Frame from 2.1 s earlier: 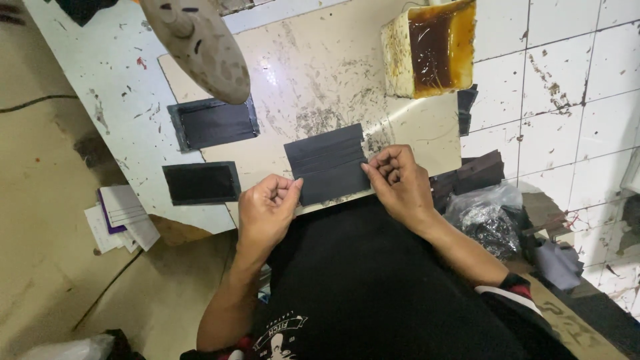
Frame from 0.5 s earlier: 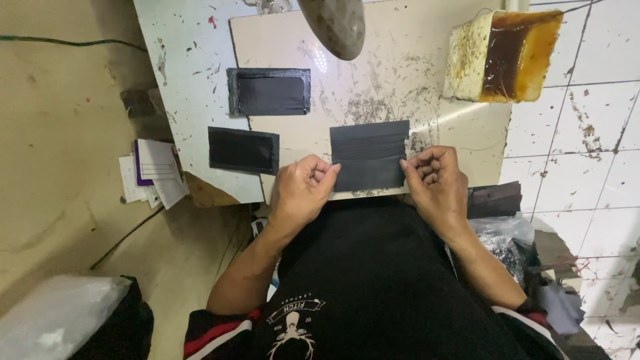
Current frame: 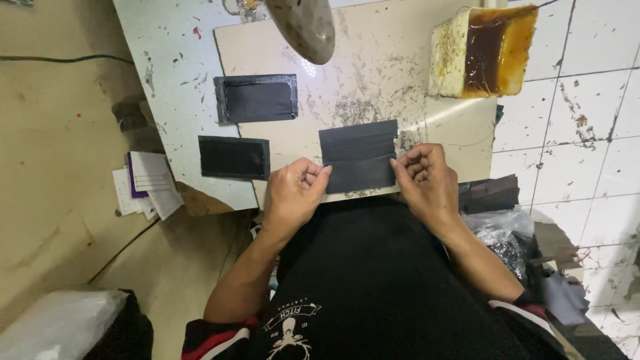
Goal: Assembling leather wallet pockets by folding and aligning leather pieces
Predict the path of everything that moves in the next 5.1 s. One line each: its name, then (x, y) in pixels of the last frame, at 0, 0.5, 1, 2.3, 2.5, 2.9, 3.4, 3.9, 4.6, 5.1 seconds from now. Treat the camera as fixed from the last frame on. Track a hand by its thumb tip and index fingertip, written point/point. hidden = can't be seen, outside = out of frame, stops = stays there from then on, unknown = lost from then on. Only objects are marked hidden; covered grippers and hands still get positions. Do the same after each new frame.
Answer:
left hand: (327, 171)/(321, 180) (328, 167)/(322, 178) (327, 166)/(320, 177) (324, 176)/(325, 162) (323, 177)/(326, 160) (325, 178)/(326, 162) (343, 177)/(338, 155) (338, 177)/(334, 156) (330, 174)/(326, 161) (333, 175)/(329, 157)
right hand: (396, 163)/(413, 158) (391, 169)/(392, 167) (388, 167)/(387, 163) (385, 172)/(386, 167) (384, 171)/(386, 166) (398, 166)/(398, 164) (388, 173)/(392, 166) (392, 168)/(393, 165) (389, 172)/(391, 166) (385, 169)/(390, 165)

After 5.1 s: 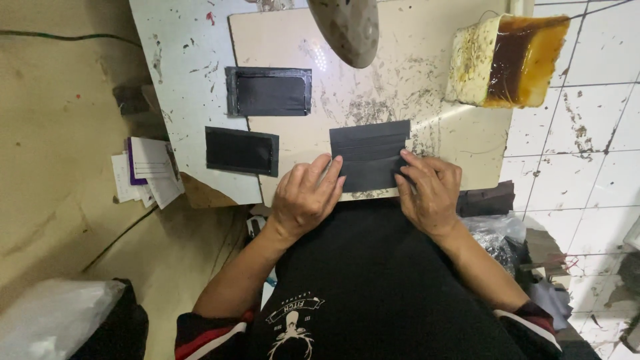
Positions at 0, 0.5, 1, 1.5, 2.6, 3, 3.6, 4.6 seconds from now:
black leather wallet panel with attached pocket: (370, 157) (371, 152) (371, 152) (356, 172) (378, 159) (374, 156) (379, 163) (382, 189)
left hand: (343, 176)/(341, 159) (323, 177)/(320, 177) (290, 197)/(293, 209) (351, 159)/(349, 151) (384, 214)/(385, 203) (385, 177)/(375, 142) (331, 179)/(300, 138) (366, 191)/(368, 162)
right hand: (395, 173)/(401, 169) (391, 139)/(401, 107) (292, 169)/(287, 140) (355, 164)/(344, 103) (444, 154)/(437, 142) (395, 148)/(392, 135) (301, 136)/(297, 88) (381, 203)/(399, 148)

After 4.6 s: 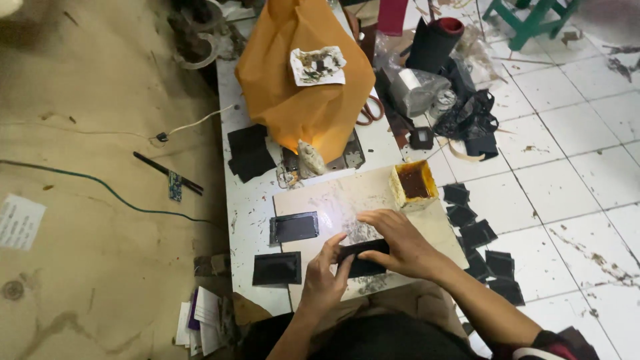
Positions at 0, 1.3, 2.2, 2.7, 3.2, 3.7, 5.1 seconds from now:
black leather wallet panel with attached pocket: (364, 258) (583, 234) (578, 227) (583, 227) (603, 231) (604, 239) hidden
left hand: (352, 257)/(345, 234) (386, 259)/(384, 238) (383, 260)/(378, 237) (384, 261)/(375, 236) (384, 260)/(375, 236) (384, 260)/(377, 235) (324, 232)/(331, 229)
right hand: (360, 258)/(357, 219) (606, 236)/(622, 237) (603, 229)/(618, 229) (608, 229)/(620, 232) (630, 232)/outside (632, 240)/outside (366, 232)/(360, 229)

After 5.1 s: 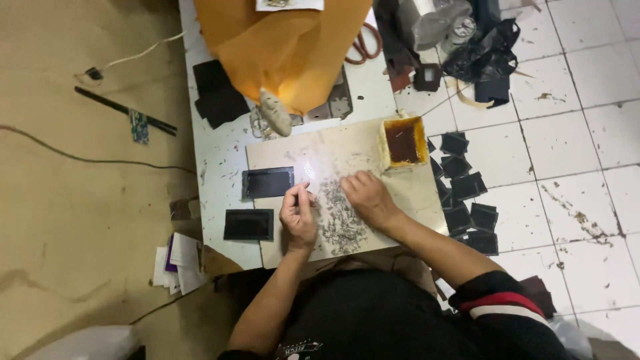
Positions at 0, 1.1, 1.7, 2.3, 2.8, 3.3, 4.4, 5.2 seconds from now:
black leather pocket piece with glued edges: (268, 182) (268, 182) (268, 182) (268, 182) (268, 182) (268, 182) (339, 245) (338, 238)
black leather card-slot panel: (222, 106) (222, 106) (222, 106) (222, 106) (233, 102) (320, 211) (330, 210) (330, 210)
left hand: (301, 188)/(309, 184) (295, 187)/(304, 179) (329, 192)/(329, 185) (278, 152)/(274, 170) (227, 102)/(210, 80) (310, 196)/(313, 194) (321, 240)/(331, 231) (308, 240)/(308, 243)
right hand: (349, 187)/(343, 183) (331, 242)/(329, 240) (352, 187)/(355, 180) (326, 165)/(330, 159) (315, 173)/(314, 169) (350, 161)/(340, 158) (354, 242)/(360, 229) (360, 224)/(374, 217)

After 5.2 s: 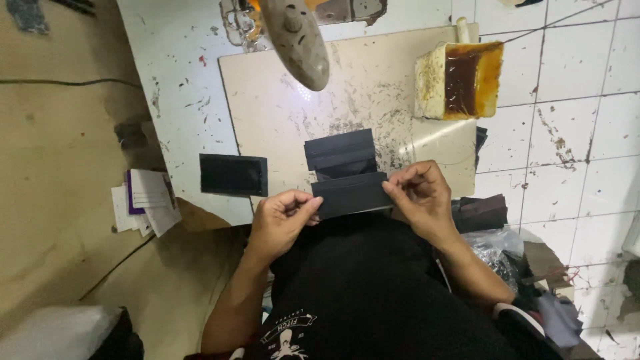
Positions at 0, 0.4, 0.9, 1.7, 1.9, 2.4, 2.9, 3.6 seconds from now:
black leather pocket piece with glued edges: (352, 195) (342, 183) (339, 179) (344, 178) (345, 176) (339, 180) (341, 179) (344, 176)
left hand: (319, 202)/(317, 204) (311, 183)/(309, 192) (309, 179)/(308, 189) (312, 177)/(310, 189) (313, 178)/(310, 189) (312, 181)/(309, 190) (312, 179)/(309, 188) (316, 175)/(310, 193)
right hand: (385, 185)/(405, 179) (378, 167)/(394, 162) (376, 166)/(391, 163) stops

